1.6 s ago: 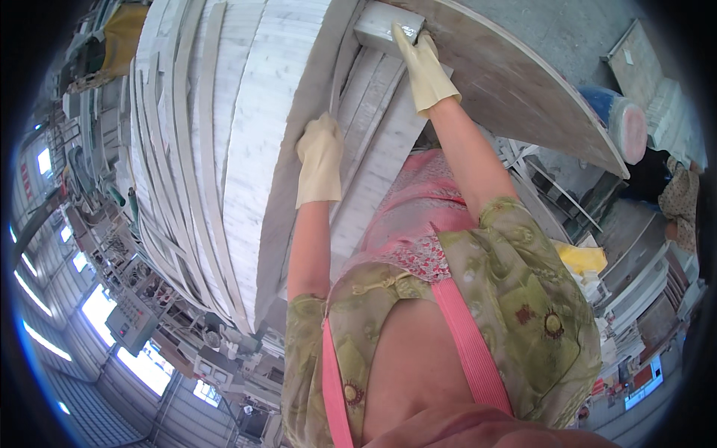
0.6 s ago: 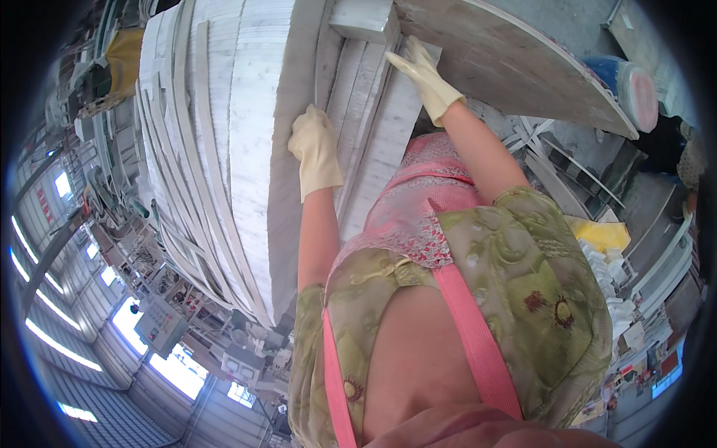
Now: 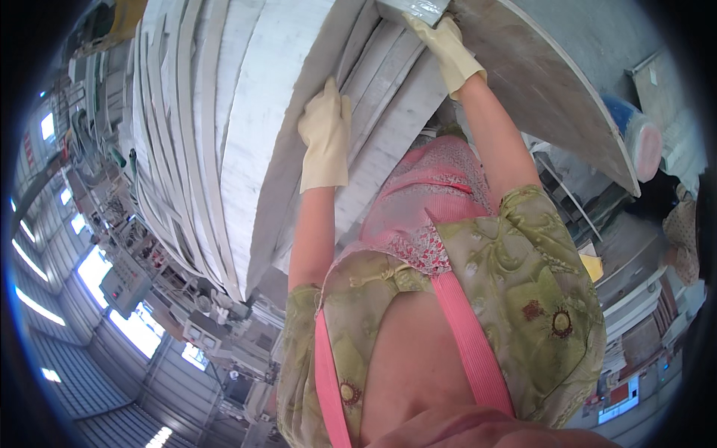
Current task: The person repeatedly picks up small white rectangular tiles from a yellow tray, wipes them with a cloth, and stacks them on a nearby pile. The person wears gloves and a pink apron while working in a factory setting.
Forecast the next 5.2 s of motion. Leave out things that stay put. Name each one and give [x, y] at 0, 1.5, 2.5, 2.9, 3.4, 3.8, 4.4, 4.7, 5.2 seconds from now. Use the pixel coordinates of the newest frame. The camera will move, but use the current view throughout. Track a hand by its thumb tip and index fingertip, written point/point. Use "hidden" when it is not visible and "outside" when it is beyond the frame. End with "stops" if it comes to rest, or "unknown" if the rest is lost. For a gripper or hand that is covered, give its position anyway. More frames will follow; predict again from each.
long thin white strip: [344, 58] [351, 96] [299, 176] [321, 234] [327, 241] [327, 241] [327, 241] hidden hidden
left hand: [343, 97]/[329, 81] [349, 145]/[350, 136] [286, 210]/[286, 205] [321, 253]/[313, 255] [396, 265]/[396, 262] [386, 288]/[386, 284] [363, 299]/[369, 298] [322, 303]/[327, 301] [304, 294]/[307, 291]
right hand: [406, 15]/[414, 2] [405, 8]/outside [372, 74]/[363, 55] [323, 170]/[302, 167] [295, 198]/[289, 184] [281, 209]/[280, 201] [273, 208]/[278, 200] [272, 228]/[279, 218] [277, 223]/[282, 210]

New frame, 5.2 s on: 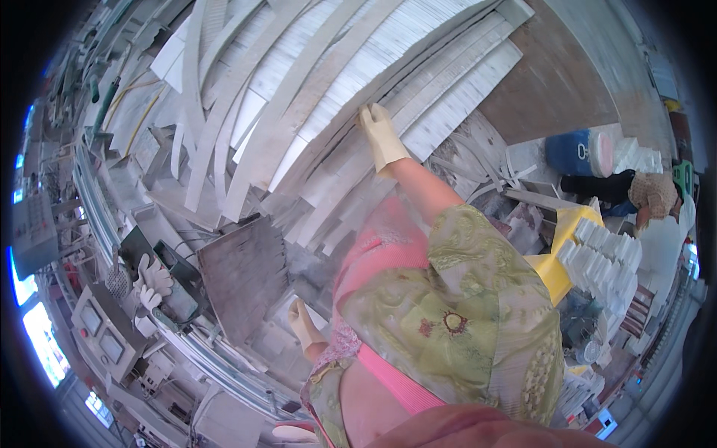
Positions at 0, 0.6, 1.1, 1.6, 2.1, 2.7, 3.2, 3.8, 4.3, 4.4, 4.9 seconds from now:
left hand: [300, 302]/[300, 300] [321, 315]/[325, 315] [334, 319]/[337, 316] [350, 318]/[353, 318] [370, 322]/[376, 320] [367, 337]/[369, 334] [424, 356]/[419, 350] [447, 386]/[437, 383] [477, 381]/[481, 382] [486, 375]/[487, 373] [489, 375]/[489, 372]
right hand: [355, 123]/[362, 114] [336, 141]/[343, 138] [325, 155]/[327, 146] [311, 145]/[316, 146] [253, 226]/[257, 222] [272, 318]/[274, 313] [371, 393]/[369, 386] [411, 399]/[407, 392] [449, 402]/[457, 404] [457, 408]/[459, 408] [472, 405]/[483, 408]

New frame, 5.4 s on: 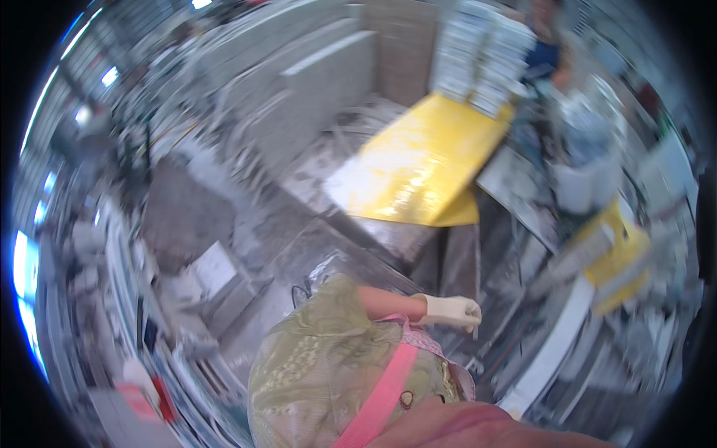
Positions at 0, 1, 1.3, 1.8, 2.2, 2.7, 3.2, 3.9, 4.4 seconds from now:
small bunch of white tiles: hidden [434, 218] [392, 205] [359, 182] [374, 193] [374, 202] [382, 205] [403, 199] [398, 195]
left hand: [478, 322]/[476, 324] [422, 214]/[415, 215] [403, 207]/[392, 199] [373, 194]/[376, 195] [382, 199]/[370, 201] [379, 214]/[366, 203] [387, 209]/[376, 202] [413, 210]/[397, 197] [406, 207]/[390, 188]
right hand: [491, 411]/[520, 412] [436, 226]/[436, 227] [383, 242]/[393, 223] [500, 416]/[518, 415] [509, 395]/[532, 389] [513, 390]/[544, 373] [544, 347]/[548, 346] [401, 224]/[406, 209] [554, 356]/[567, 356]

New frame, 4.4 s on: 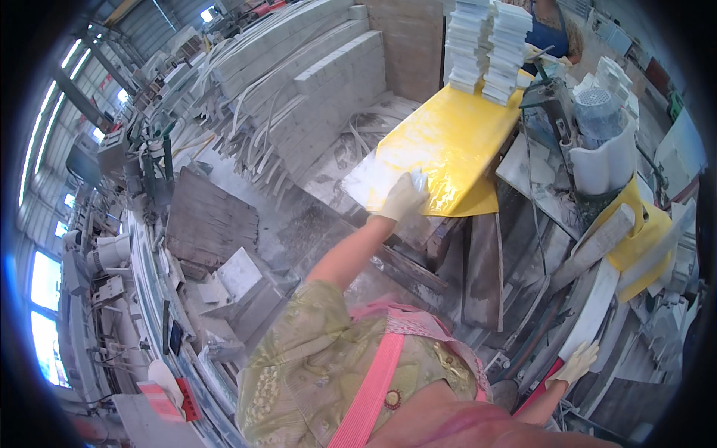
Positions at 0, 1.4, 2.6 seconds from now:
right hand: [583, 342]/[595, 341] [571, 340]/[590, 317] [427, 193]/[436, 183]

